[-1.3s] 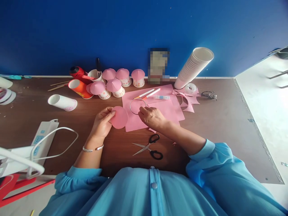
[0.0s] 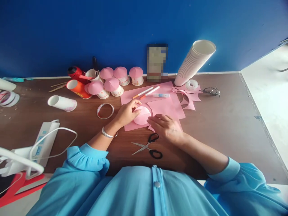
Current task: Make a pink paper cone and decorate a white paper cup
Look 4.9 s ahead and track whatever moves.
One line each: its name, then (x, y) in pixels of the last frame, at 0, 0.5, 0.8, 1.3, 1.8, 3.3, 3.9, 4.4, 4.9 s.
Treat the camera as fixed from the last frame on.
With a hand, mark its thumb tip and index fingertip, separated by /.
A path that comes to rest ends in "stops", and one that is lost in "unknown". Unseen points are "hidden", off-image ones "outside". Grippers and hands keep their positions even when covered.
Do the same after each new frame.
white and blue glue stick: (162, 95) (162, 95) (162, 95) (162, 95) (162, 95) (154, 123) (158, 108) (149, 110) (148, 111)
translucent glue stick cap: (155, 95) (155, 95) (155, 95) (155, 95) (155, 95) (147, 127) hidden hidden hidden
left hand: (140, 111)/(140, 105) (136, 111)/(137, 106) (134, 112)/(135, 106) (142, 112)/(141, 109) (141, 111)/(138, 112) (149, 129)/(143, 127) (139, 126)/(142, 117) (143, 126)/(143, 117) (142, 125)/(144, 117)
right hand: (153, 124)/(148, 120) (150, 126)/(146, 124) (150, 125)/(146, 123) (150, 125)/(145, 122) (150, 123)/(145, 121) (154, 124)/(153, 120) (153, 110)/(155, 109) (146, 111)/(144, 111) (146, 111)/(144, 112)

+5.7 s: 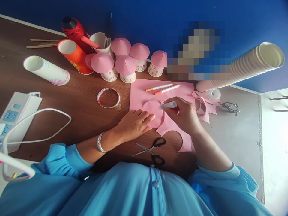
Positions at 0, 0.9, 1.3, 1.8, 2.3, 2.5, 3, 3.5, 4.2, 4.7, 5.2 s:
white and blue glue stick: (169, 105) (159, 126) (162, 131) (161, 129) (161, 132) (161, 132) (179, 124) (163, 111) (159, 110) (163, 107) (160, 111)
left hand: (149, 125)/(153, 116) (165, 128)/(159, 124) (170, 134)/(162, 132) (167, 133)/(163, 128) (171, 137)/(162, 134) (171, 138)/(162, 135) (162, 133)/(161, 119) (149, 125)/(153, 119) stops
right hand: (163, 107)/(163, 106) (161, 133)/(160, 125) (171, 136)/(159, 134) (164, 138)/(162, 132) (168, 140)/(161, 138) (169, 139)/(160, 140) (183, 125)/(179, 122) (161, 113)/(158, 110) (158, 111)/(155, 111) (160, 108)/(159, 107) (159, 112)/(157, 112)

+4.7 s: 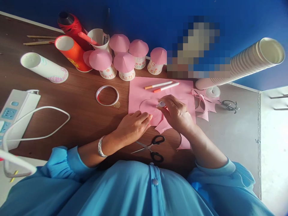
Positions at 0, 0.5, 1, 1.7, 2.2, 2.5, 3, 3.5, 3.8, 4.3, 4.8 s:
white and blue glue stick: (162, 104) (159, 109) (161, 106) (168, 102) (157, 108) (163, 103) (165, 104) (162, 103) (167, 100) (163, 102) (163, 102)
right hand: (159, 106)/(158, 105) (158, 110)/(156, 110) (160, 107)/(158, 107) (166, 104)/(163, 102) (156, 109)/(154, 110) (162, 105)/(160, 105) (163, 105)/(161, 104) (161, 104)/(159, 105) (166, 101)/(163, 101) (162, 103)/(160, 104) (162, 104)/(160, 105)

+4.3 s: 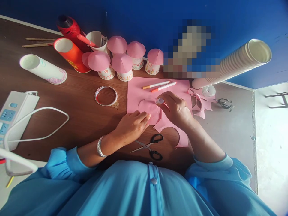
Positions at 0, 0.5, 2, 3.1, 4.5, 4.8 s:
pink paper circle: (149, 110) (149, 110) (159, 113) stops
white and blue glue stick: (160, 101) (160, 101) (177, 128) (166, 129) (174, 128) (169, 131)
translucent glue stick cap: hidden hidden (124, 126) hidden (156, 117) (153, 122)
left hand: (147, 122)/(148, 118) (147, 123)/(148, 117) (131, 130)/(130, 128) (170, 131)/(164, 128) (166, 130)/(164, 120) (155, 126)/(164, 118)
right hand: (160, 102)/(158, 103) (160, 103)/(158, 104) (190, 127)/(176, 127) (178, 133)/(165, 132) (176, 136)/(174, 128) (172, 136)/(170, 130)

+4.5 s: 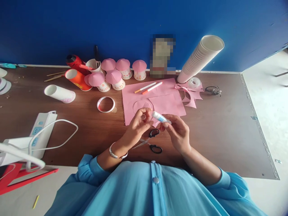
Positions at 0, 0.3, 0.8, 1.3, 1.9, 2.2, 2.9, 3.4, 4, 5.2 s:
pink paper circle: (143, 106) (143, 106) (143, 106) (143, 106) (143, 106) (143, 106) (143, 107) (142, 101) (152, 106) (153, 109)
white and blue glue stick: (161, 118) (158, 122) (155, 124) (158, 122) (157, 125) (154, 125) (168, 84) stops
translucent glue stick cap: (149, 114) (147, 119) (148, 122) (147, 122) (148, 125) (146, 125) (163, 83) stops
left hand: (154, 121)/(152, 113) (146, 121)/(151, 112) (144, 122)/(150, 108) (148, 125)/(152, 117) (149, 128)/(155, 121) (147, 127)/(153, 115) (137, 112)/(138, 100) (141, 106)/(137, 103) (149, 101)/(146, 102) (154, 105)/(146, 108)
right hand: (162, 124)/(161, 118) (161, 126)/(158, 121) (159, 127)/(154, 122) (162, 122)/(158, 121) (161, 128)/(157, 124) (158, 124)/(154, 124) (163, 101)/(161, 96) (152, 112)/(152, 106) (159, 103)/(159, 106) (158, 106)/(157, 113)

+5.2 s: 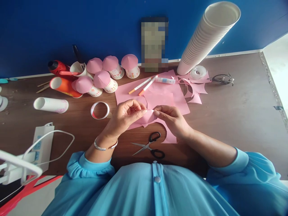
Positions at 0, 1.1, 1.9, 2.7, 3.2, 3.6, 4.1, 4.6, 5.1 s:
left hand: (148, 111)/(139, 115) (147, 109)/(138, 114) (148, 111)/(139, 115) (150, 115)/(142, 117) (151, 115)/(143, 118) (150, 114)/(141, 116) (153, 117)/(146, 116) (152, 112)/(144, 113) (145, 106)/(139, 109)
right hand: (153, 111)/(154, 117) (153, 113)/(155, 118) (154, 112)/(152, 113) (155, 112)/(155, 115) (151, 116)/(155, 120) (152, 114)/(156, 118) (157, 107)/(159, 112) (156, 109)/(156, 116) (155, 109)/(156, 116)

